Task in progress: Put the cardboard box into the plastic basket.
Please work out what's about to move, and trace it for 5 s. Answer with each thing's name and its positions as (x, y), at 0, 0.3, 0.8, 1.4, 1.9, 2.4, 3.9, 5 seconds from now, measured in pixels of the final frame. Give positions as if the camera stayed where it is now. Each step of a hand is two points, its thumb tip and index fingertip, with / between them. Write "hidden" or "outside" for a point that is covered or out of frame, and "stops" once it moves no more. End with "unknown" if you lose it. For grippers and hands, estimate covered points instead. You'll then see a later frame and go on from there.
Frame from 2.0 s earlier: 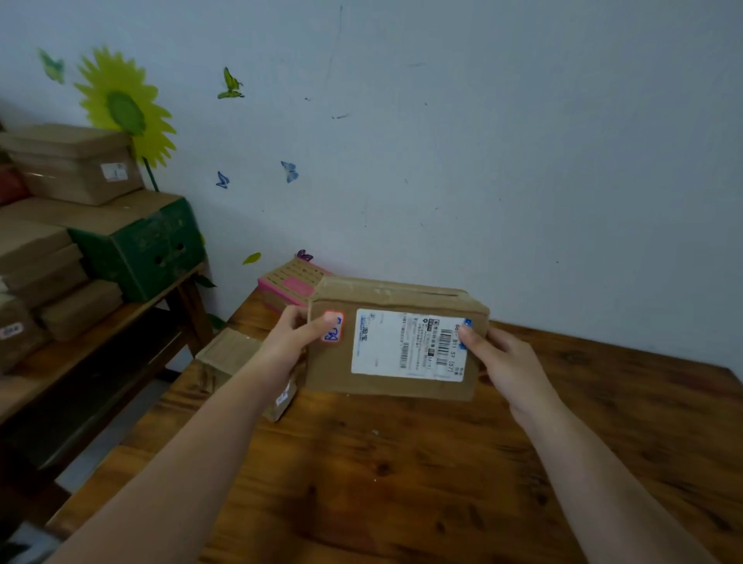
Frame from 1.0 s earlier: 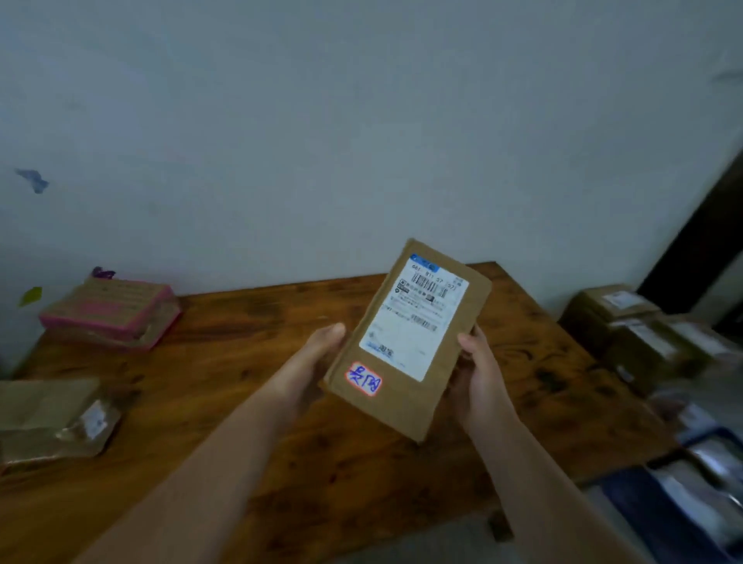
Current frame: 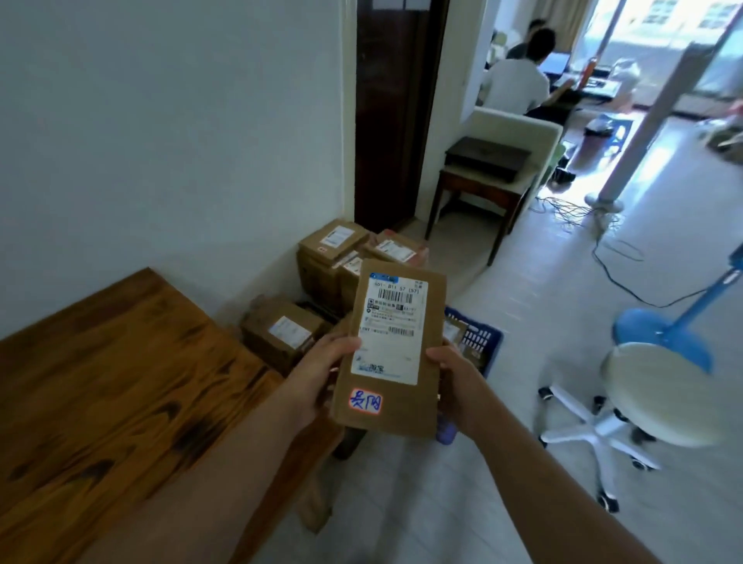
flat cardboard box with white-blue label and red-edged sticker: (390, 347) (465, 298) (519, 265) (480, 329) (476, 348) (478, 346) hidden hidden
left hand: (360, 340)/(359, 337) (441, 287)/(443, 287) (503, 258)/(505, 251) (465, 324)/(462, 321) (463, 338)/(460, 335) (461, 338)/(456, 336) (348, 284)/(320, 282) unknown
right hand: (420, 353)/(417, 333) (487, 300)/(481, 296) (535, 269)/(530, 266) (489, 327)/(491, 326) (482, 353)/(487, 351) (484, 351)/(491, 350) (390, 247)/(384, 248) unknown

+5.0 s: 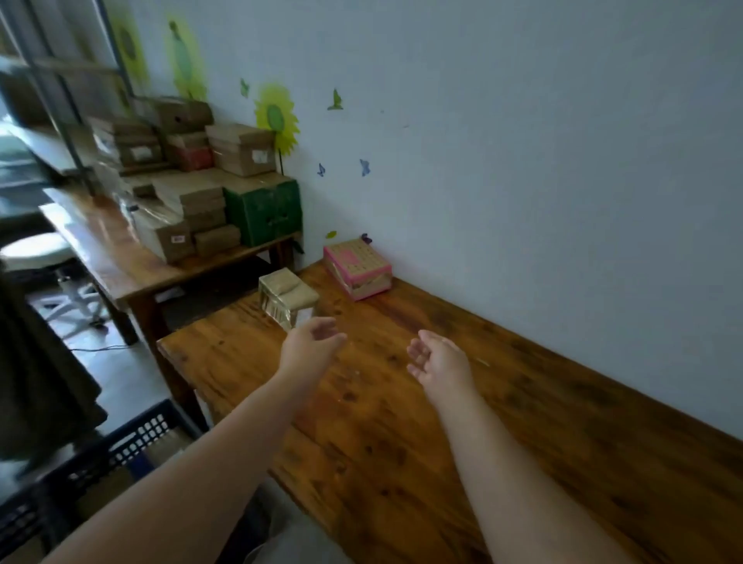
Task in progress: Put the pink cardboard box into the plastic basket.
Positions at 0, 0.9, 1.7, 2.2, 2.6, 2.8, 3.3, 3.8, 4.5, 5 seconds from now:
pink cardboard box: (358, 267) (345, 246) (346, 233) (351, 214) (351, 221) (341, 224) (357, 241) (398, 227) (525, 363) outside
left hand: (343, 329)/(336, 315) (318, 236)/(312, 236) (326, 231)/(327, 229) (324, 209)/(325, 209) (328, 228)/(327, 200) (320, 219)/(321, 204) (337, 222)/(340, 231) (377, 243)/(380, 251) (503, 329)/(483, 290) outside
right hand: (419, 336)/(417, 333) (362, 266)/(367, 267) (363, 255)/(384, 256) (381, 232)/(398, 232) (401, 217)/(401, 237) (389, 211)/(391, 237) (388, 257)/(400, 244) (401, 251)/(430, 264) (590, 436)/(623, 427) unknown

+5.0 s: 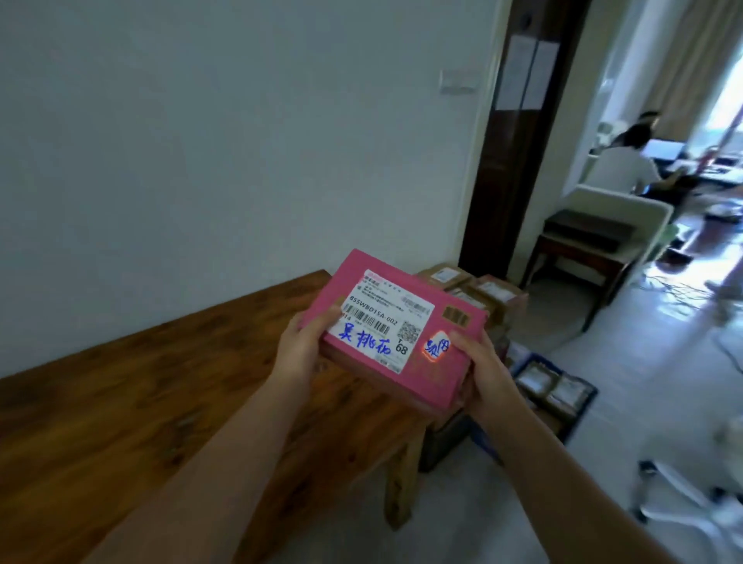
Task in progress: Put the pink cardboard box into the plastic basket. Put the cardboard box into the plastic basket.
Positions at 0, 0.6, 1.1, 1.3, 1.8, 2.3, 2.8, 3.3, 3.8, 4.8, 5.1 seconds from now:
pink cardboard box: (392, 333) (554, 282) (609, 302) (595, 319) (554, 377) (539, 408) (534, 401) (537, 400) (537, 400) hidden hidden
left hand: (337, 309)/(326, 311) (509, 269)/(507, 267) (571, 294)/(571, 291) (561, 312)/(560, 310) (528, 365)/(525, 362) (516, 393)/(512, 391) (515, 385)/(504, 383) (546, 338)/(533, 339) (574, 284)/(554, 284) (25, 547)/outside outside
right hand: (440, 336)/(449, 316) (592, 285)/(593, 293) (640, 304)/(639, 311) (621, 322)/(621, 329) (571, 382)/(574, 385) (556, 413)/(558, 416) (553, 406)/(556, 415) (579, 351)/(581, 362) (592, 289)/(597, 291) (149, 433)/(140, 427) outside

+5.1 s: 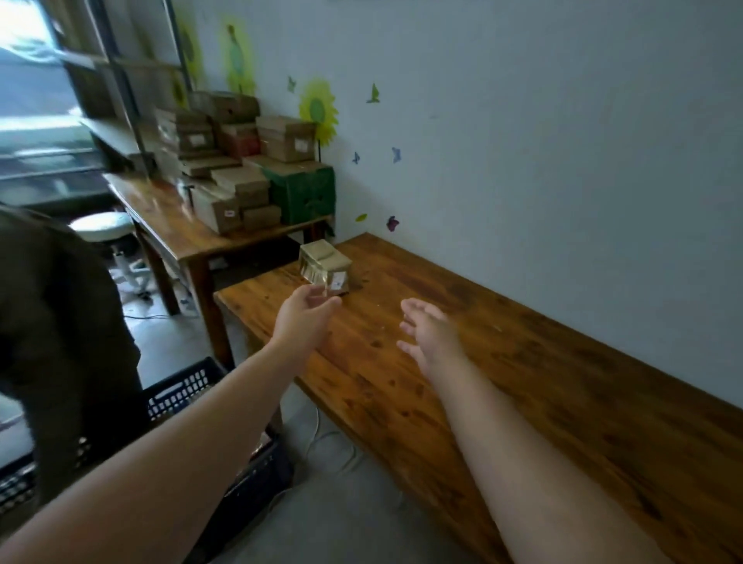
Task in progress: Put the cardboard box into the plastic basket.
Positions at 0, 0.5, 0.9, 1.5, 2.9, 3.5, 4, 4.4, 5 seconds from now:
small taped cardboard box: (325, 266) (325, 266) (322, 258) (326, 244) (357, 201) (391, 216) (553, 355) outside hidden
left hand: (337, 294)/(324, 281) (308, 249)/(297, 245) (297, 240)/(288, 237) (307, 244)/(308, 232) (318, 169)/(341, 201) (370, 205)/(376, 211) (521, 308)/(526, 310) outside unknown
right hand: (402, 303)/(404, 303) (352, 259)/(367, 259) (325, 266)/(359, 264) (319, 263)/(366, 245) (385, 202)/(391, 208) (413, 224)/(425, 228) (610, 399)/(645, 426) unknown

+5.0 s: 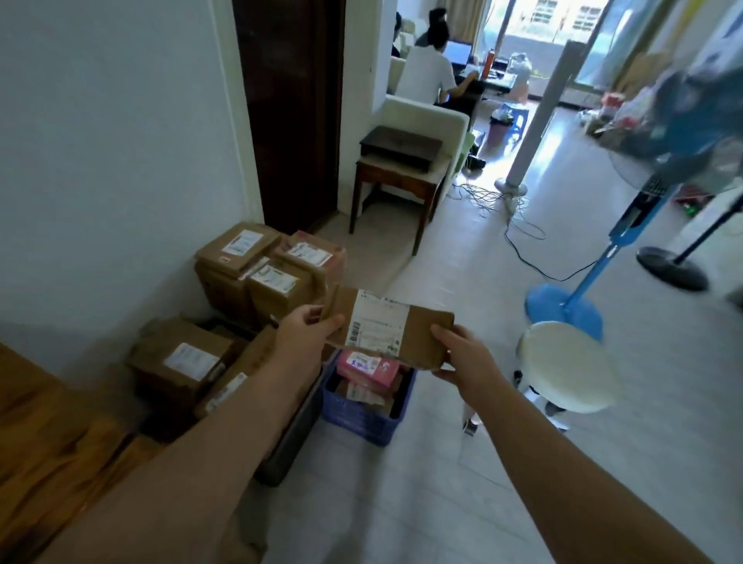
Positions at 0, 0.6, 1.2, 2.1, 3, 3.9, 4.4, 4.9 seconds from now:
small taped cardboard box: (389, 328) (397, 255) (389, 299) (379, 323) stops
left hand: (341, 316)/(332, 309) (374, 256)/(368, 247) (374, 304)/(369, 308) (367, 338)/(351, 338) (385, 346)/(359, 342) (387, 350)/(360, 349) (379, 356)/(350, 351) (372, 359)/(345, 361)
right hand: (432, 327)/(433, 323) (422, 250)/(423, 247) (400, 292)/(395, 290) (391, 319)/(388, 298) (394, 341)/(397, 315) (395, 346)/(394, 326) (380, 342)/(370, 320) (382, 350)/(370, 334)

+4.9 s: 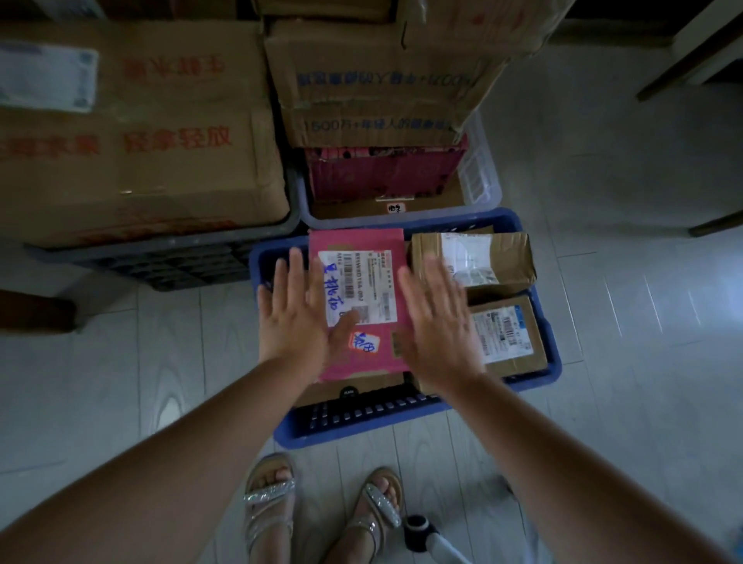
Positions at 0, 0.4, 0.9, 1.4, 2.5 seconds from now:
pink cardboard box: (358, 302) (362, 300) (320, 306) stops
left hand: (357, 308)/(311, 252) (338, 334)/(318, 316) (297, 343)/(282, 336) (361, 340)/(337, 283) (352, 332)/(338, 274)
right hand: (394, 318)/(408, 260) (390, 329)/(402, 314) (350, 333)/(361, 328) (416, 364)/(434, 319) (450, 320)/(458, 256)

